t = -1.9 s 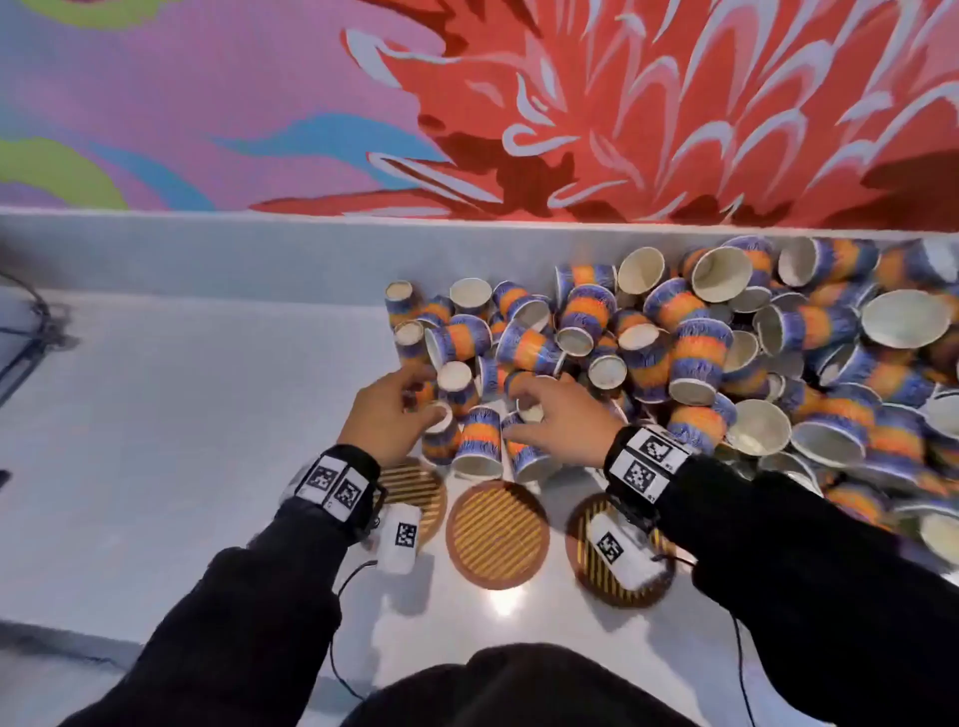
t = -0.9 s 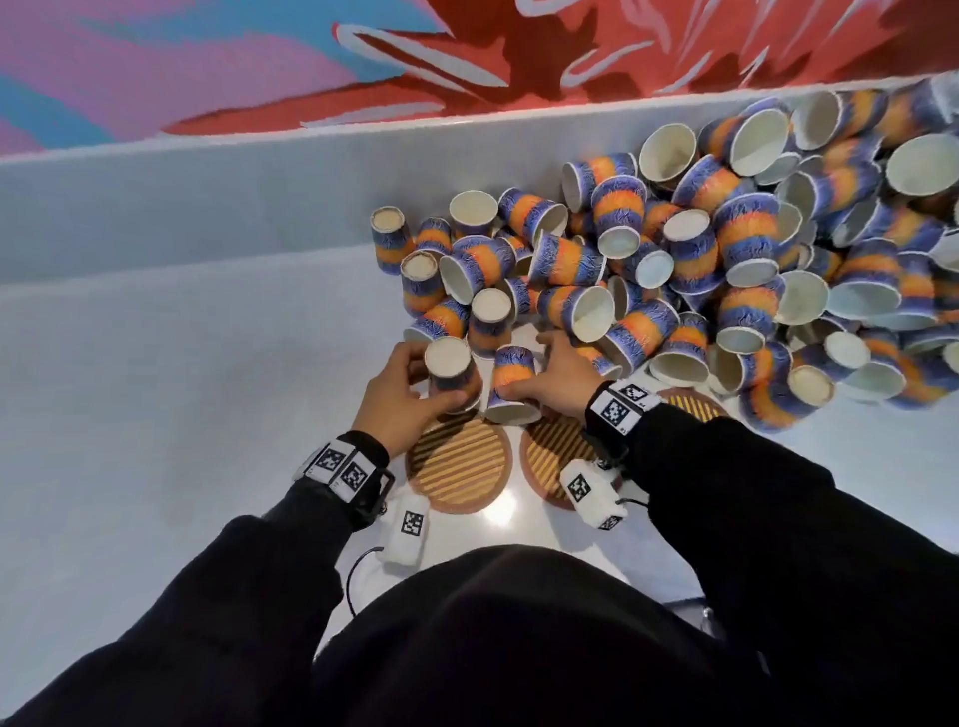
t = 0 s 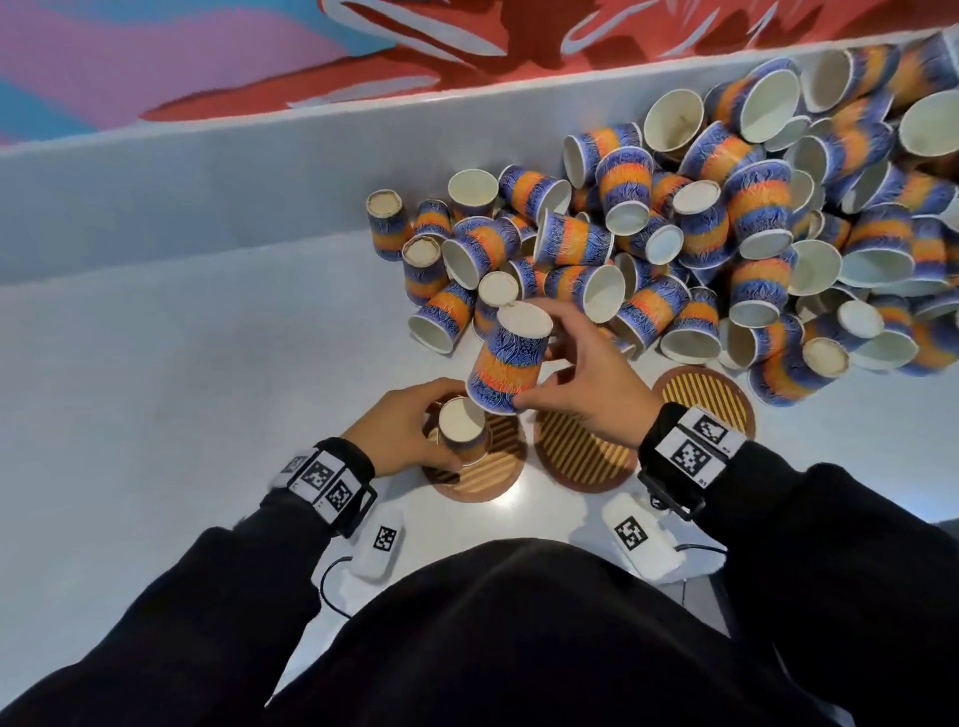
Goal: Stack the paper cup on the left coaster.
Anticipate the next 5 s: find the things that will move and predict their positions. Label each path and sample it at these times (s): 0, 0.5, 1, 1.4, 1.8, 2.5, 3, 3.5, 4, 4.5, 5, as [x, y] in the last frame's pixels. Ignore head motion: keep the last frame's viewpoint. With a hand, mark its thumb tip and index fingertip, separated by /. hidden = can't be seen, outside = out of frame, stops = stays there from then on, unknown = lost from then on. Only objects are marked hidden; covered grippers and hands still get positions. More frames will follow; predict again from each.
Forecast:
blue and orange paper cup: [509, 358] [492, 384] [476, 439] [476, 439] [476, 439] hidden hidden hidden hidden hidden hidden
blue and orange paper cup: [444, 318] [444, 318] [444, 318] [452, 310] [426, 348] [476, 446] hidden hidden hidden hidden hidden
blue and orange paper cup: [496, 300] [496, 300] [496, 300] [500, 310] [542, 358] [508, 379] [472, 436] stops
blue and orange paper cup: [424, 267] [424, 267] [424, 267] [424, 267] [424, 267] [424, 267] [424, 267] [428, 260] [391, 320] [513, 254] [469, 297]
blue and orange paper cup: [482, 250] [482, 250] [482, 250] [482, 250] [482, 250] [482, 250] [482, 250] [472, 261] [493, 334] [506, 332] [472, 338]
left hand: [463, 462]/[471, 394] [459, 461]/[466, 389] [416, 370]/[417, 328] [462, 343]/[447, 317] [428, 385]/[423, 318] [453, 467]/[468, 370] [418, 380]/[420, 315] [442, 289]/[438, 235] [397, 335]/[378, 277] [494, 320]/[468, 240] [489, 347]/[456, 276]
right hand: [513, 399]/[524, 309] [502, 420]/[495, 329] [515, 396]/[489, 327] [485, 332]/[497, 291] [546, 358]/[557, 321] [514, 392]/[516, 315] [496, 390]/[500, 317] [481, 271]/[461, 228] [482, 362]/[493, 305] [490, 348]/[510, 286] [531, 344]/[553, 277]

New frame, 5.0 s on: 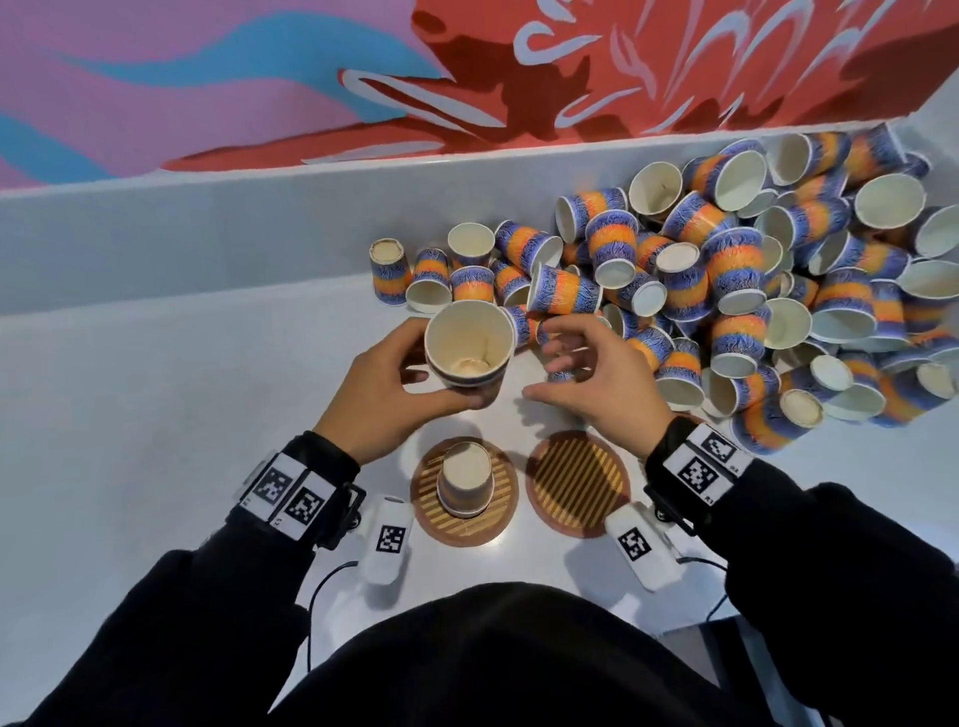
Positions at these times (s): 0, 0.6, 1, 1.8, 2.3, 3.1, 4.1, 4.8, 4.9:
blue and orange paper cup: [469, 345] [463, 343] [475, 375] hidden hidden hidden hidden hidden hidden
blue and orange paper cup: [470, 384] [448, 371] [454, 384] [458, 381] [456, 392] [473, 417] [420, 383] stops
blue and orange paper cup: [569, 334] [560, 332] [513, 327] [476, 349] [486, 380] hidden hidden hidden hidden
blue and orange paper cup: [584, 386] [584, 386] [584, 386] [584, 388] [557, 354] [518, 412] hidden hidden hidden
left hand: [488, 393]/[457, 325] [468, 391]/[445, 329] [480, 412]/[467, 346] [489, 408]/[454, 333] [485, 429]/[466, 345] [499, 469]/[493, 371] [466, 442]/[449, 355] [470, 446]/[454, 364] [470, 442]/[456, 362]
right hand: [526, 390]/[547, 327] [591, 338]/[592, 342] [563, 330]/[567, 326] [593, 393]/[622, 398] [597, 375]/[608, 345] [509, 437]/[505, 409] [509, 419]/[499, 411] stops

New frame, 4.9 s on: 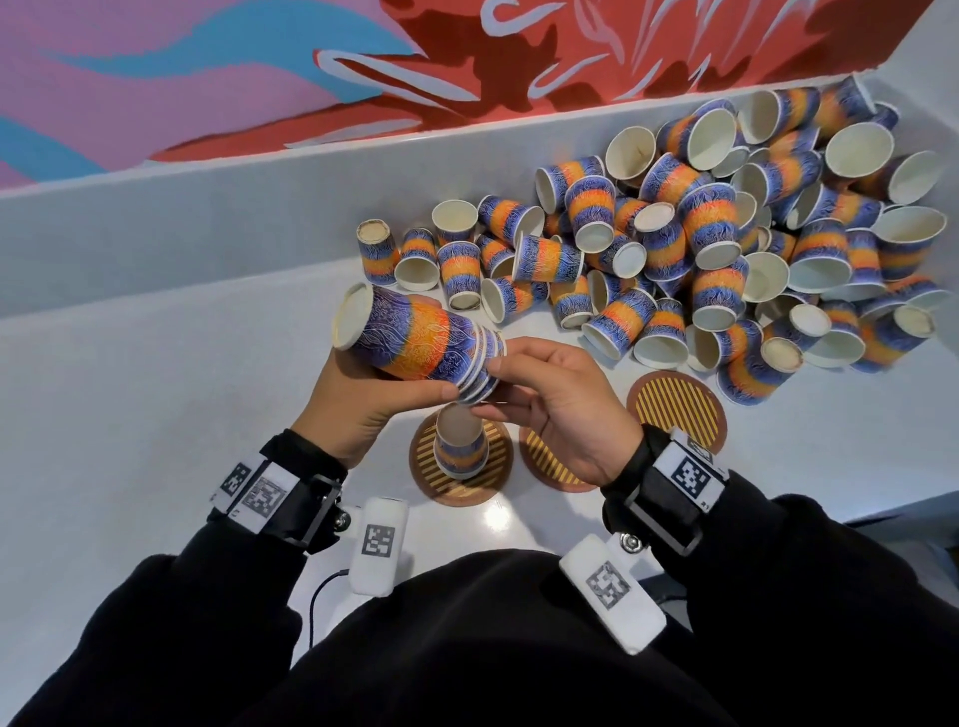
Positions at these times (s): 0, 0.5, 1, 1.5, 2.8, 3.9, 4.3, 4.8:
blue and orange paper cup: [409, 337] [408, 346] [448, 409] [461, 435] stops
blue and orange paper cup: [378, 250] [378, 250] [378, 250] [378, 250] [345, 316] [353, 297] [313, 274] [368, 250]
blue and orange paper cup: [460, 273] [460, 273] [460, 273] [460, 273] [468, 358] [358, 318] [335, 281] [385, 264]
blue and orange paper cup: [418, 258] [418, 258] [418, 258] [418, 258] [418, 258] [418, 258] [380, 283] [401, 263]
left hand: [454, 386]/[437, 314] [454, 405]/[436, 320] [463, 453]/[458, 367] [420, 336]/[415, 309] [356, 334]/[325, 289] [381, 322]/[341, 281] [353, 284]/[295, 247] [407, 286]/[346, 224]
right hand: [491, 369]/[481, 365] [491, 363]/[476, 368] [500, 363]/[491, 373] [488, 319]/[488, 311] [452, 361]/[459, 311] [432, 302]/[418, 257] [401, 312]/[383, 286] [409, 312]/[408, 266]

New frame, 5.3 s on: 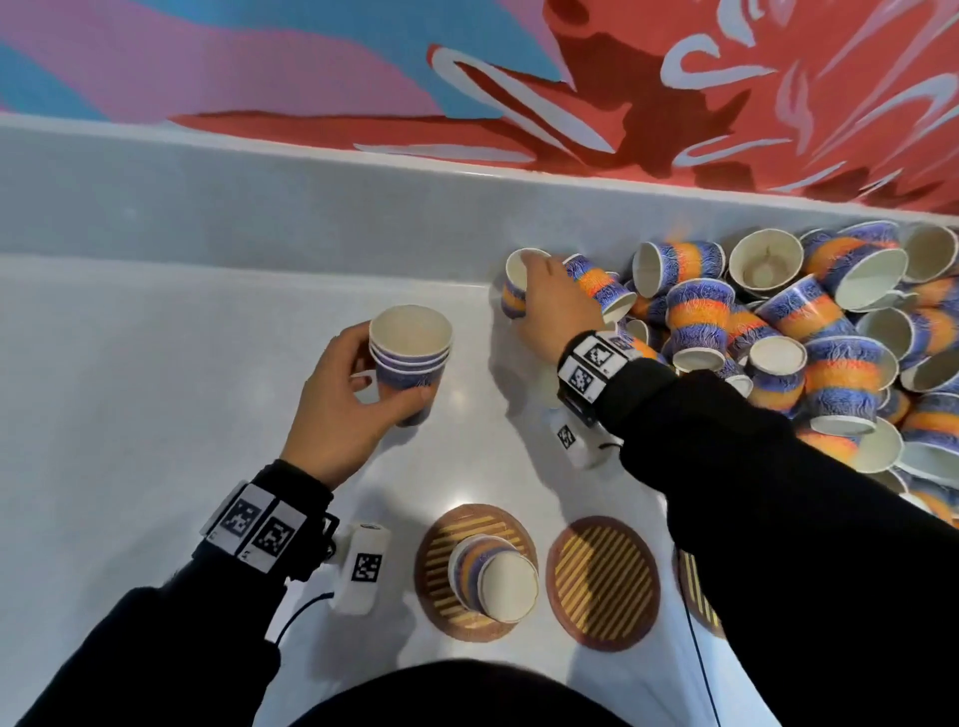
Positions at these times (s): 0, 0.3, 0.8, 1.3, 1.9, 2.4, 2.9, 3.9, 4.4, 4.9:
blue and orange paper cup: [411, 334] [409, 371] [551, 526] hidden hidden hidden hidden hidden hidden hidden
blue and orange paper cup: [408, 387] [393, 423] [507, 548] [591, 671] [519, 571] [523, 600] stops
blue and orange paper cup: [523, 282] [474, 297] [580, 496] [690, 659] hidden hidden hidden hidden hidden hidden
blue and orange paper cup: [697, 449] [697, 449] [697, 449] [697, 449] [697, 449] [697, 449] [697, 449] [714, 447] [864, 528] [791, 514]
blue and orange paper cup: [843, 556] [843, 556] [843, 556] [843, 556] [843, 556] [843, 556] [843, 556] [836, 584] [867, 557] [899, 582]
left hand: [427, 391]/[391, 328] [425, 433]/[385, 354] [532, 552]/[510, 435] [623, 717]/[604, 555] [548, 679]/[497, 509] [562, 681]/[548, 531] [745, 631]/[743, 566] [749, 492]/[744, 470] [932, 579]/outside [901, 608]/[922, 519]
right hand: [521, 307]/[523, 275] [499, 303]/[489, 300] [623, 484]/[604, 476] [643, 686]/[642, 535] [560, 658]/[580, 520] [538, 623]/[543, 509] [656, 591]/[664, 537] [858, 600]/[855, 556] [886, 610]/[889, 540] [810, 565]/[844, 485]

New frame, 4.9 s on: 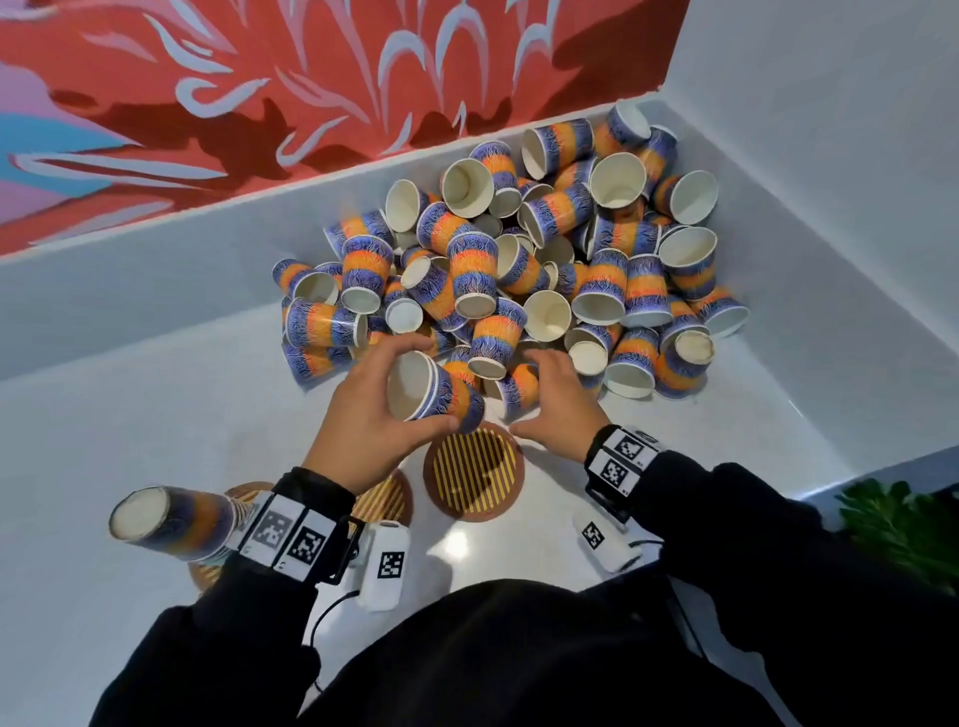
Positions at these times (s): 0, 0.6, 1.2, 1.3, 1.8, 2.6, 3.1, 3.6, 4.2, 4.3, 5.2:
blue and orange paper cup: [415, 387] [395, 391] [403, 402] [395, 400] [376, 368] [381, 422] hidden hidden hidden hidden hidden
blue and orange paper cup: [515, 391] [479, 424] [437, 438] [438, 433] [434, 388] hidden hidden hidden hidden hidden hidden
blue and orange paper cup: [496, 339] [496, 339] [496, 339] [496, 339] [471, 379] [448, 427] [379, 428] [145, 443] [151, 518] stops
blue and orange paper cup: [460, 367] [460, 367] [460, 367] [460, 367] [460, 367] [460, 367] [460, 367] [460, 367] [460, 367] [460, 367] [436, 378]
blue and orange paper cup: hidden hidden hidden hidden hidden hidden hidden hidden [307, 449] [307, 449] [467, 402]
left hand: [458, 420]/[433, 345] [442, 427]/[407, 355] [430, 437]/[424, 356] [424, 435]/[411, 355] [417, 396]/[386, 323] [418, 463]/[410, 368] [344, 470]/[323, 407] [153, 522]/[113, 414] [97, 552]/[80, 447] [38, 518]/[47, 423] [415, 410]/[420, 378]
right hand: [506, 430]/[526, 355] [477, 463]/[473, 416] [497, 347]/[515, 357] [485, 349]/[497, 363] [467, 403]/[483, 380] [449, 455]/[446, 400] [396, 441]/[389, 385] [136, 436]/[138, 359] [101, 488]/[103, 431] [141, 466]/[141, 418] [482, 413]/[473, 365]

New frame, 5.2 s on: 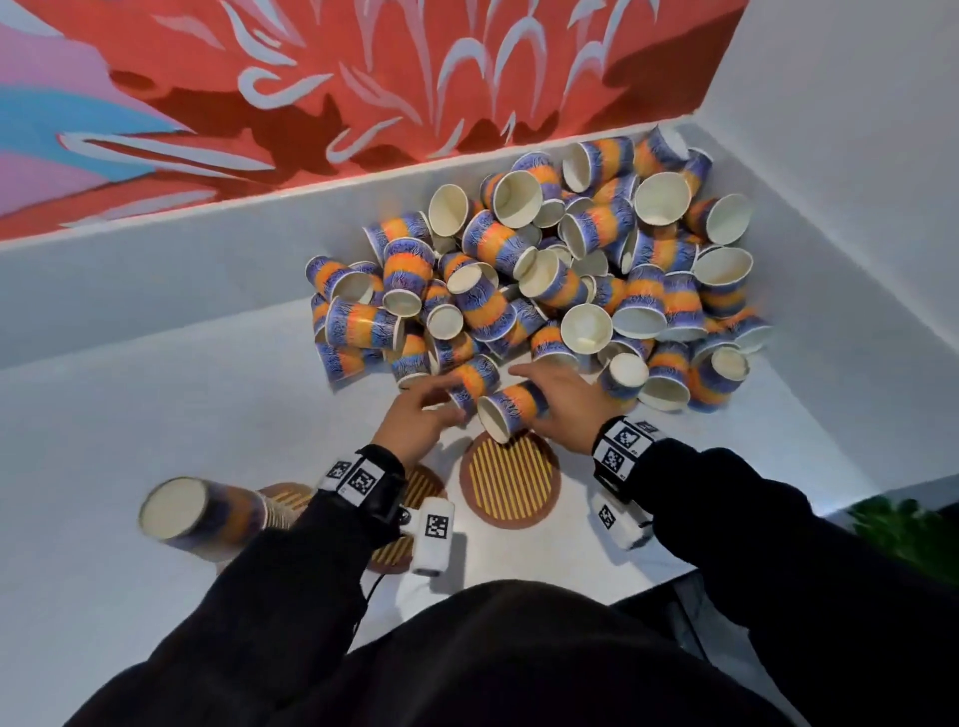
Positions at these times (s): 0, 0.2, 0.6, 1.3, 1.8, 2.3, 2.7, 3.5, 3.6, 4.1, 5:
blue and orange paper cup: [472, 384] [465, 384] [512, 397] [477, 404] [467, 367] [501, 388] [484, 384] [474, 376] [480, 376] [518, 403] [454, 406]
blue and orange paper cup: [512, 409] [516, 413] [560, 415] [547, 417] [564, 379] hidden hidden hidden hidden hidden hidden
blue and orange paper cup: [622, 379] [622, 379] [622, 379] [611, 395] [568, 407] [569, 394] [550, 387] [539, 382] [546, 383] [567, 414] hidden
blue and orange paper cup: [667, 376] [667, 376] [667, 376] [667, 376] [667, 376] [667, 376] [660, 379] [620, 393] [600, 392] [592, 430] [504, 451]
left hand: [460, 416]/[464, 383] [458, 404]/[460, 381] [517, 402]/[522, 356] [516, 440]/[515, 373] [533, 391]/[488, 332] [580, 408]/[556, 345] [541, 408]/[531, 350] [536, 397]/[508, 339] [542, 399]/[515, 338] [589, 421]/[545, 384] [435, 428]/[440, 429]
right hand: [522, 421]/[513, 372] [527, 434]/[520, 392] [549, 442]/[546, 391] [619, 400]/[606, 363] [603, 428]/[608, 396] [598, 417]/[599, 379] [650, 383]/[632, 357] [633, 423]/[623, 375] [615, 425]/[608, 375] [576, 455]/[556, 385] [469, 465]/[467, 386]

